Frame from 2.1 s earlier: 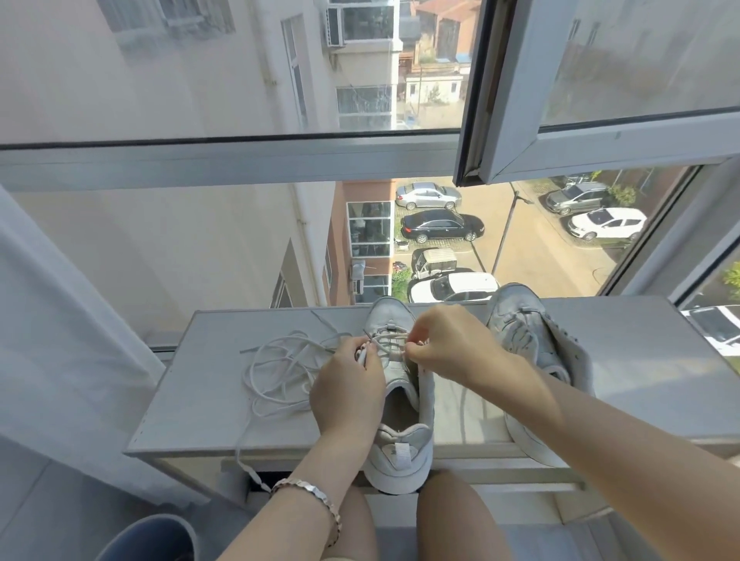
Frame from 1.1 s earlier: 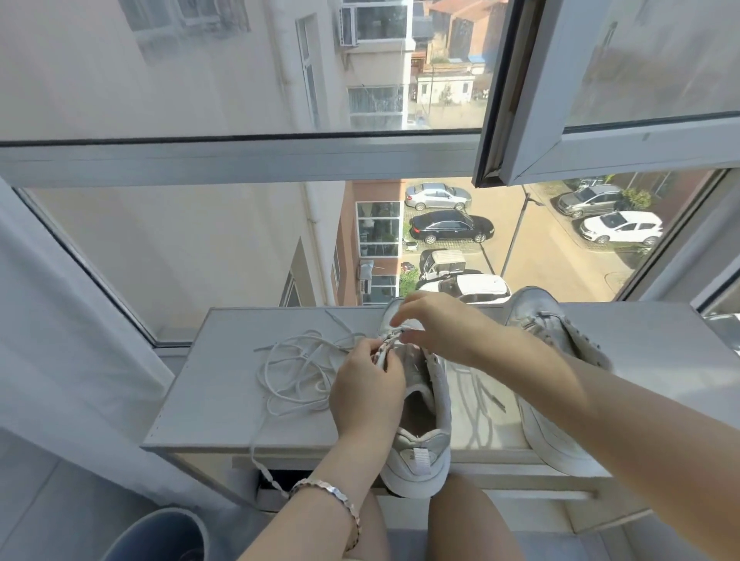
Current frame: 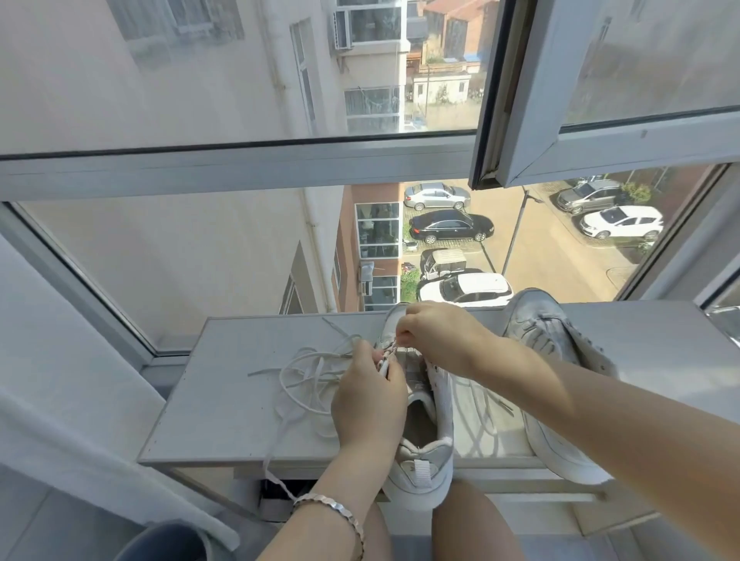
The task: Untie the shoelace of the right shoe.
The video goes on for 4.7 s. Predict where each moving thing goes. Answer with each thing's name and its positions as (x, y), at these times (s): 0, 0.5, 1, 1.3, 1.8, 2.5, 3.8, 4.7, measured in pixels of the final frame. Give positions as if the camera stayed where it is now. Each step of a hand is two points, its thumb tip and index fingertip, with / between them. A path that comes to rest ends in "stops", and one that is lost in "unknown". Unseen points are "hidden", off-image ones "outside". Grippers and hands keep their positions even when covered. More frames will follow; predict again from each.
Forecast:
white shoelace: (393, 347) (405, 342) (377, 384) (377, 384) (337, 394) (336, 390) (362, 385) (399, 344)
loose white shoelace: (303, 387) (303, 387) (294, 396) (298, 392) (250, 299) (272, 318) (253, 328) (264, 361)
left hand: (388, 351)/(381, 359) (390, 348)/(381, 359) (308, 420)/(283, 390) (281, 375)/(281, 377) (252, 181)/(250, 191) (287, 238)/(289, 247) (212, 313)/(208, 324) (398, 358)/(394, 352)
right hand: (401, 329)/(397, 332) (425, 318)/(397, 302) (406, 339)/(393, 342) (404, 340)/(394, 341) (405, 340)/(394, 342) (261, 338)/(296, 268) (300, 287)/(296, 285) (392, 344)/(383, 331)

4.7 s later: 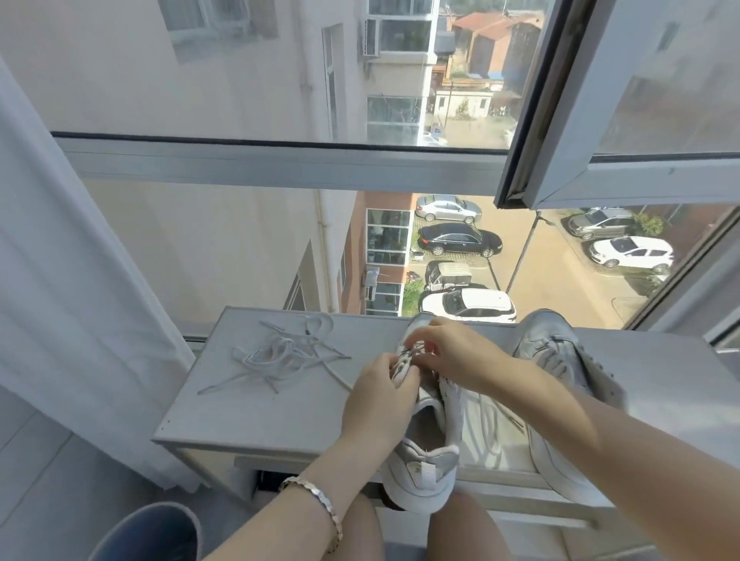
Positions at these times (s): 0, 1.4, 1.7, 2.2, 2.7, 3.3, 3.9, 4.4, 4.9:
white and silver sneaker: (425, 414) (436, 415) (434, 413) (438, 417) (440, 416) (437, 412) (437, 418) (451, 421) (450, 424)
white shoelace: (414, 350) (460, 349) (463, 351) (465, 375) (471, 381) (427, 356) (430, 359) (442, 357) (453, 367)
left hand: (414, 364)/(409, 357) (413, 354)/(416, 348) (412, 352)/(414, 345) (417, 354)/(420, 353) (418, 352)/(417, 345) (424, 372)/(428, 352) (435, 371)/(430, 359) (425, 364)/(425, 363) (442, 357)/(443, 360)
right hand: (408, 350)/(399, 336) (465, 305)/(453, 313) (476, 308)/(470, 299) (429, 345)/(440, 343) (418, 330)/(449, 346) (425, 329)/(433, 348) (431, 327)/(442, 349) (435, 320)/(445, 328) (445, 369)/(462, 362)

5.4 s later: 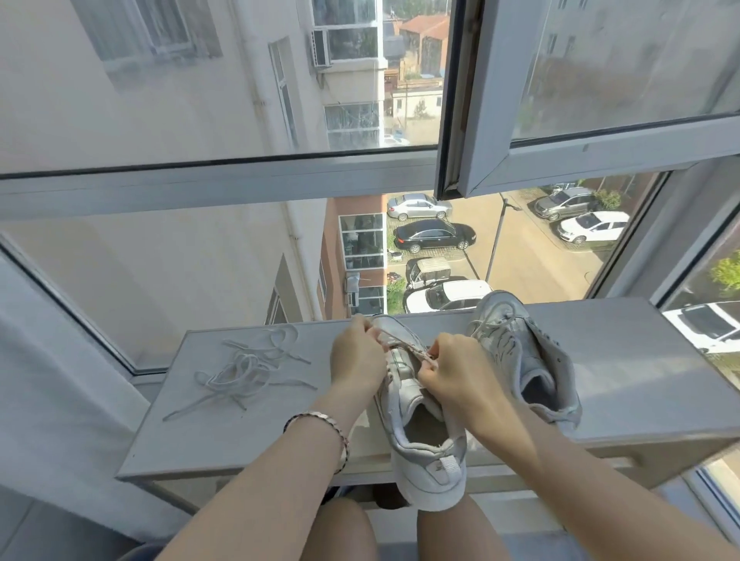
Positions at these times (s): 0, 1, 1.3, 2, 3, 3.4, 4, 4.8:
white shoelace: (399, 342) (390, 334) (412, 353) (414, 353) (418, 356) (401, 340) (380, 350) (401, 340)
left hand: (366, 326)/(376, 335) (367, 324)/(371, 301) (414, 360)/(412, 347) (420, 353)/(422, 347) (423, 357)/(418, 348) (389, 323)/(383, 332) (380, 327)/(376, 332) (401, 321)/(401, 328)
right hand: (432, 352)/(439, 355) (422, 358)/(425, 356) (426, 365)/(427, 363) (427, 363)/(428, 363) (426, 363)/(431, 363) (427, 362)/(429, 360) (433, 368)/(434, 366) (438, 369)/(439, 365)

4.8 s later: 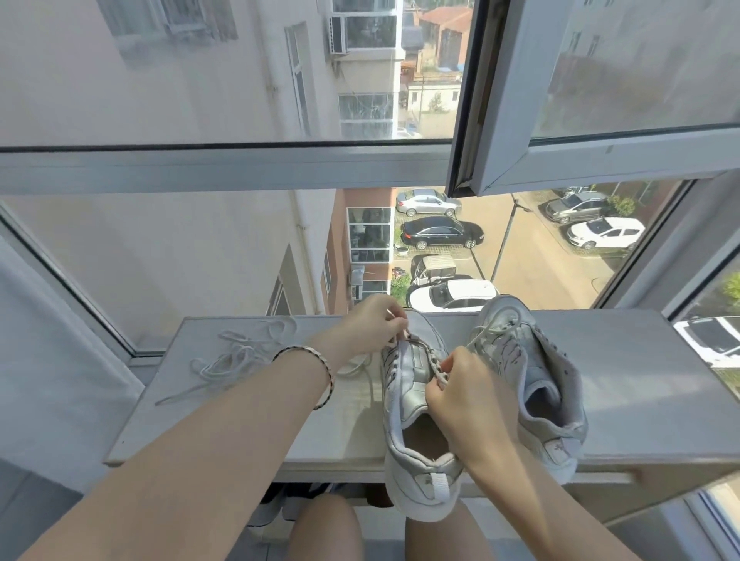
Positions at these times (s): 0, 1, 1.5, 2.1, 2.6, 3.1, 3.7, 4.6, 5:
white and silver sneaker: (419, 414) (421, 402) (404, 438) (404, 441) (411, 441) (411, 443) (415, 452) (412, 450) (411, 445)
white shoelace: (402, 339) (360, 346) (369, 356) (376, 359) (407, 356) (431, 333) (419, 370) (435, 372) (437, 350)
left hand: (403, 320)/(403, 326) (359, 316)/(349, 312) (346, 329)/(346, 309) (389, 372)/(356, 332) (400, 376)/(389, 341) (389, 378)/(396, 353) (397, 381)/(401, 352) (391, 378)/(395, 358) (392, 377)/(394, 351)
right hand: (439, 371)/(440, 367) (441, 376)/(450, 371) (438, 390)/(442, 385) (367, 345)/(376, 344) (400, 353)/(421, 360) (479, 311)/(468, 303) (396, 348)/(396, 349) (388, 349)/(389, 352) (448, 308)/(439, 315)

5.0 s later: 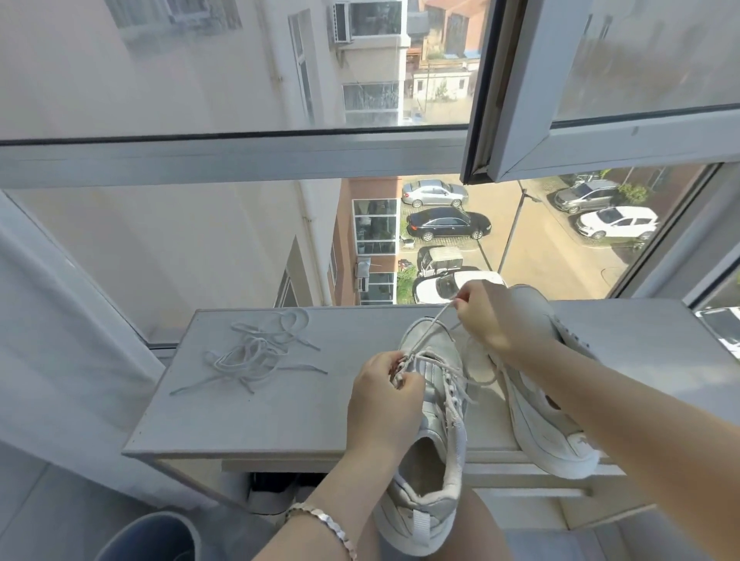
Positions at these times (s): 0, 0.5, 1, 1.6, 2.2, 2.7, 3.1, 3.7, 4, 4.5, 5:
white and silver sneaker: (428, 437) (424, 440) (420, 440) (424, 437) (425, 433) (403, 402) (356, 404) (370, 428) stops
white shoelace: (451, 341) (455, 370) (449, 365) (452, 375) (457, 359) (442, 334) (433, 321) (422, 361) (417, 364) (431, 343) (427, 362)
left hand: (407, 369)/(408, 343) (412, 371)/(412, 349) (410, 379)/(414, 358) (406, 366)/(411, 335) (394, 367)/(409, 349) (366, 337)/(361, 362) (324, 342)/(325, 359) (401, 372)/(386, 352) (405, 381)/(387, 345) (395, 376)/(389, 341) (390, 377)/(390, 347)
right hand: (463, 299)/(453, 306) (403, 333)/(397, 329) (430, 310)/(427, 314) (423, 361)/(444, 360) (430, 338)/(450, 353) (446, 310)/(475, 322) (514, 280)/(530, 281) (411, 336)/(418, 335) (398, 337)/(413, 345) (436, 283)/(441, 302) (440, 325)/(432, 302)

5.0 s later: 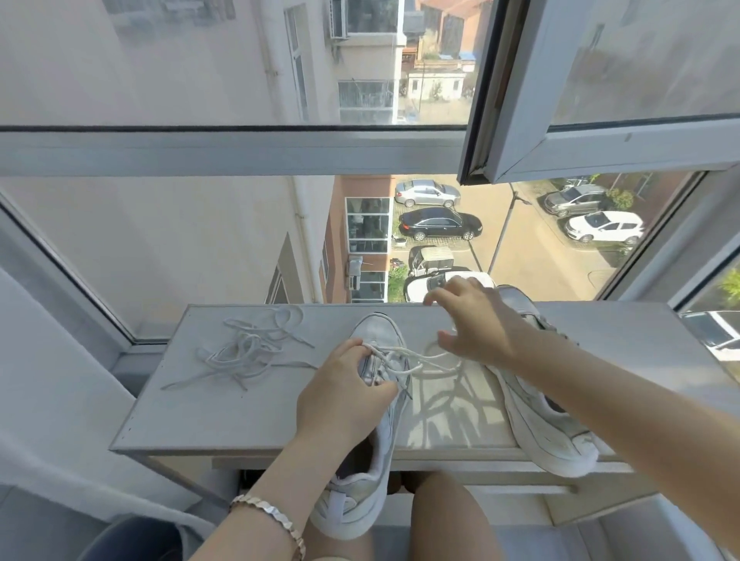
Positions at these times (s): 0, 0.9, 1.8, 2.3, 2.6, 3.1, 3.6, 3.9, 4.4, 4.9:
white shoelace: (422, 361) (424, 359) (436, 371) (436, 349) (445, 352) (438, 388) (450, 388) (447, 391) (447, 377) (452, 386)
left hand: (386, 375)/(386, 345) (388, 376)/(368, 325) (386, 374)/(366, 327) (385, 373)/(366, 329) (387, 373)/(367, 329) (389, 372)/(370, 331) (388, 371)/(371, 334) (386, 369)/(369, 333) (384, 371)/(390, 341) (386, 369)/(392, 347)
right hand: (436, 324)/(428, 301) (427, 320)/(424, 319) (412, 327)/(400, 309) (432, 307)/(433, 309) (443, 305)/(434, 300) (399, 338)/(405, 345) (392, 344)/(378, 329) (392, 350)/(397, 351) (415, 316)/(409, 321) (389, 324)/(408, 347)

